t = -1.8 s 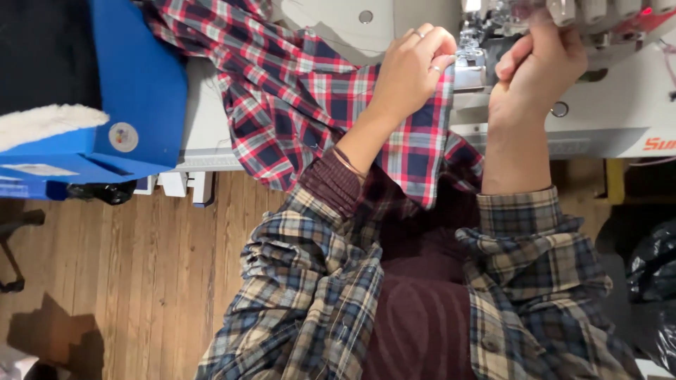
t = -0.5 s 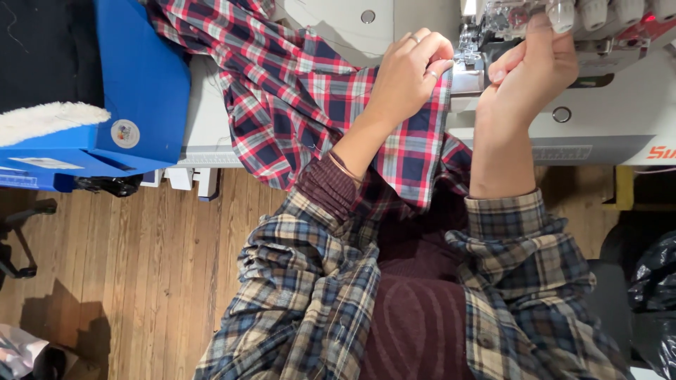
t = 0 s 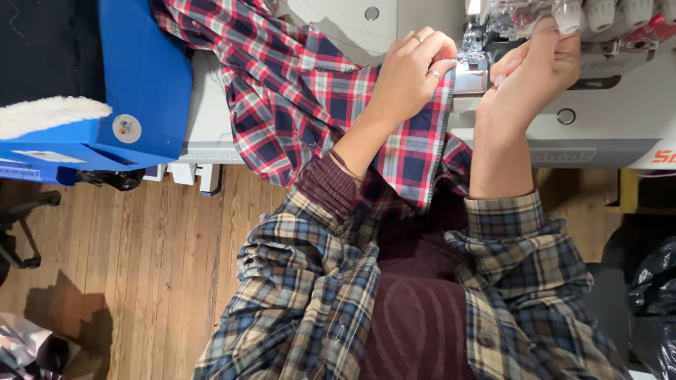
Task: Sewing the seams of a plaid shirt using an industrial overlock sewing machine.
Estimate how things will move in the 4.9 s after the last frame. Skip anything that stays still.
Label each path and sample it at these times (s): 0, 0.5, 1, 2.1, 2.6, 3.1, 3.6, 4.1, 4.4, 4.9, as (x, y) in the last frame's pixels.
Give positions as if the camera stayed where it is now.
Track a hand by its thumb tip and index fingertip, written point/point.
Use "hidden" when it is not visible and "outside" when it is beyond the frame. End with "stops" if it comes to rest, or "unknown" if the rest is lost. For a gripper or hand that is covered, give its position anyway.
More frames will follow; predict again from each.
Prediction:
red and navy plaid shirt: (308, 100) (309, 102) (308, 102) (317, 96) (318, 93) stops
white thread tension knob: (568, 17) (567, 18) (567, 18) (549, 16) (555, 26) (558, 29) (556, 29) stops
right hand: (551, 20)/(539, 29) (548, 21)/(537, 39) (550, 24)/(539, 33) (534, 26)/(535, 28) (543, 32)/(544, 22) (547, 26)/(547, 23) (545, 25)/(541, 32) (551, 29)/(543, 32) (552, 25)/(538, 37) (552, 32)/(549, 38)

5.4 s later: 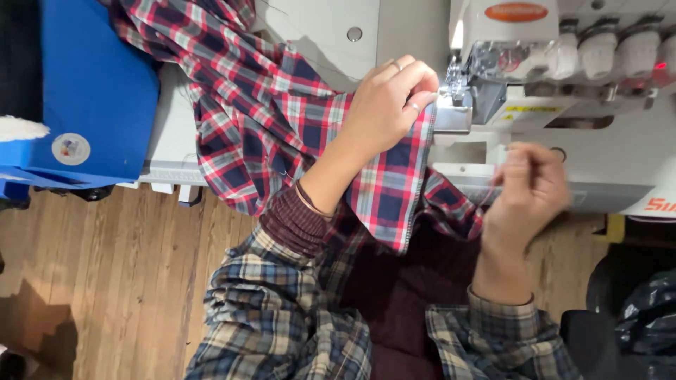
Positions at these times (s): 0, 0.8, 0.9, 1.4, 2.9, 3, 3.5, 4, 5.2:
red and navy plaid shirt: (280, 121) (277, 115) (279, 126) (277, 123) (263, 131) (261, 132) (262, 126) (284, 106) (344, 94)
left hand: (432, 90)/(426, 85) (423, 86)/(417, 80) (422, 87)/(415, 81) (419, 113)/(430, 99) (415, 123)/(405, 112) (413, 120)/(402, 107) (407, 83)/(398, 74) (419, 38)/(412, 26) outside
right hand: (521, 148)/(518, 150) (576, 53)/(599, 50) (570, 60)/(601, 60) (406, 188)/(403, 176) (427, 196)/(423, 192) (427, 195)/(421, 187) (433, 191)/(428, 181) (438, 192)/(434, 184) (444, 186)/(445, 181)

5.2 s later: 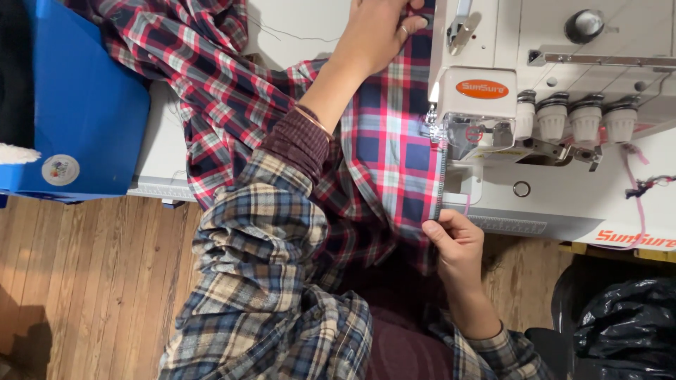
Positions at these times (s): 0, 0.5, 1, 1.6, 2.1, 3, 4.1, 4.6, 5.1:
red and navy plaid shirt: (338, 137) (348, 127) (345, 142) (320, 143) (319, 129) (317, 121) (322, 128) (297, 138) (310, 145)
right hand: (427, 224)/(427, 219) (432, 221)/(432, 217) (431, 224)/(432, 223) (442, 226)/(441, 223) (444, 223)/(441, 219) (441, 222)/(439, 222) (450, 219)/(449, 213) (454, 211)/(457, 213) (448, 211)/(449, 208)

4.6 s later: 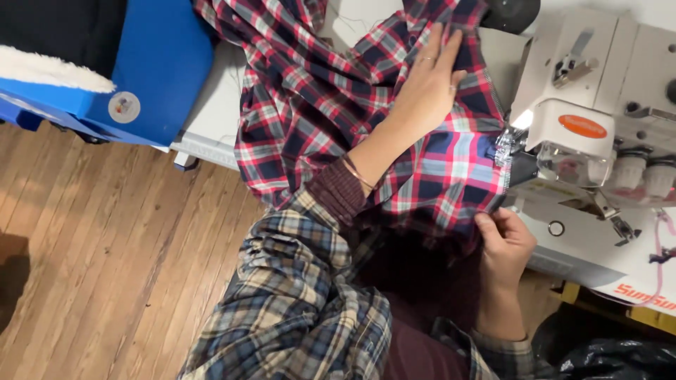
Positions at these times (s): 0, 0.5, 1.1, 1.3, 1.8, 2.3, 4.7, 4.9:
red and navy plaid shirt: (349, 111) (358, 121) (350, 119) (349, 129) (353, 131) (355, 132) (362, 120) (360, 121)
left hand: (466, 72)/(465, 32) (463, 79)/(483, 71) (445, 176)/(453, 166) (428, 183)/(454, 173) (430, 186)/(451, 176) stops
right hand: (481, 217)/(483, 220) (473, 217)/(475, 214) (474, 221)/(478, 222) (476, 224)/(480, 224) (479, 229)/(485, 227) (478, 227)/(485, 226) (617, 200)/(612, 201) (607, 179)/(607, 173)

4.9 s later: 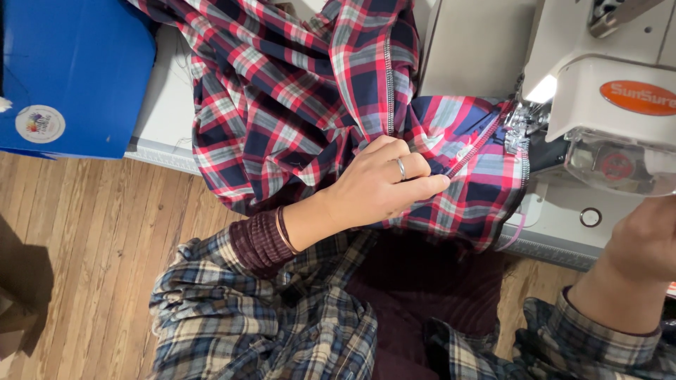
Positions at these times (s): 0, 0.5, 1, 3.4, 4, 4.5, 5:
red and navy plaid shirt: (327, 116) (316, 117) (336, 120) (427, 107) (376, 125) (374, 116) (323, 108)
left hand: (422, 194)/(445, 185) (416, 171)/(443, 168) (477, 112)/(493, 74) unknown
right hand: (653, 163)/(654, 153) (572, 226)/(603, 221) (444, 262)/(443, 259) (489, 244)/(485, 238) (518, 236)/(516, 223) (541, 243)/(542, 229) (528, 242)/(527, 235)

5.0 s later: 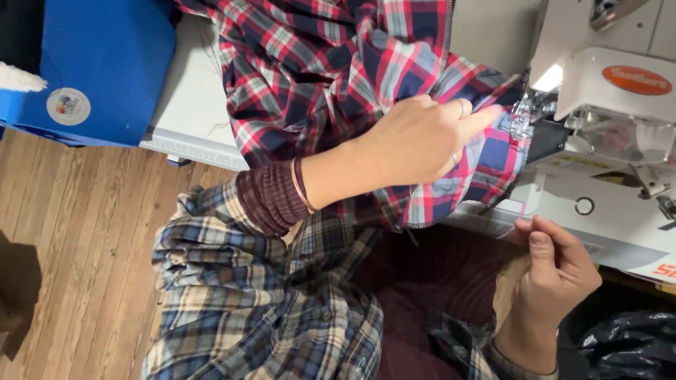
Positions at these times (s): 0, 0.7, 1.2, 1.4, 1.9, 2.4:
left hand: (453, 141)/(492, 111) (456, 150)/(485, 122) (459, 154)/(488, 127) (456, 154)/(487, 127) (459, 145)/(489, 119) (492, 120)/(502, 103)
right hand: (538, 230)/(536, 224) (608, 233)/(611, 232) (665, 205)/(647, 199) outside/(667, 165) (653, 202)/(654, 187) (489, 199)/(487, 205)

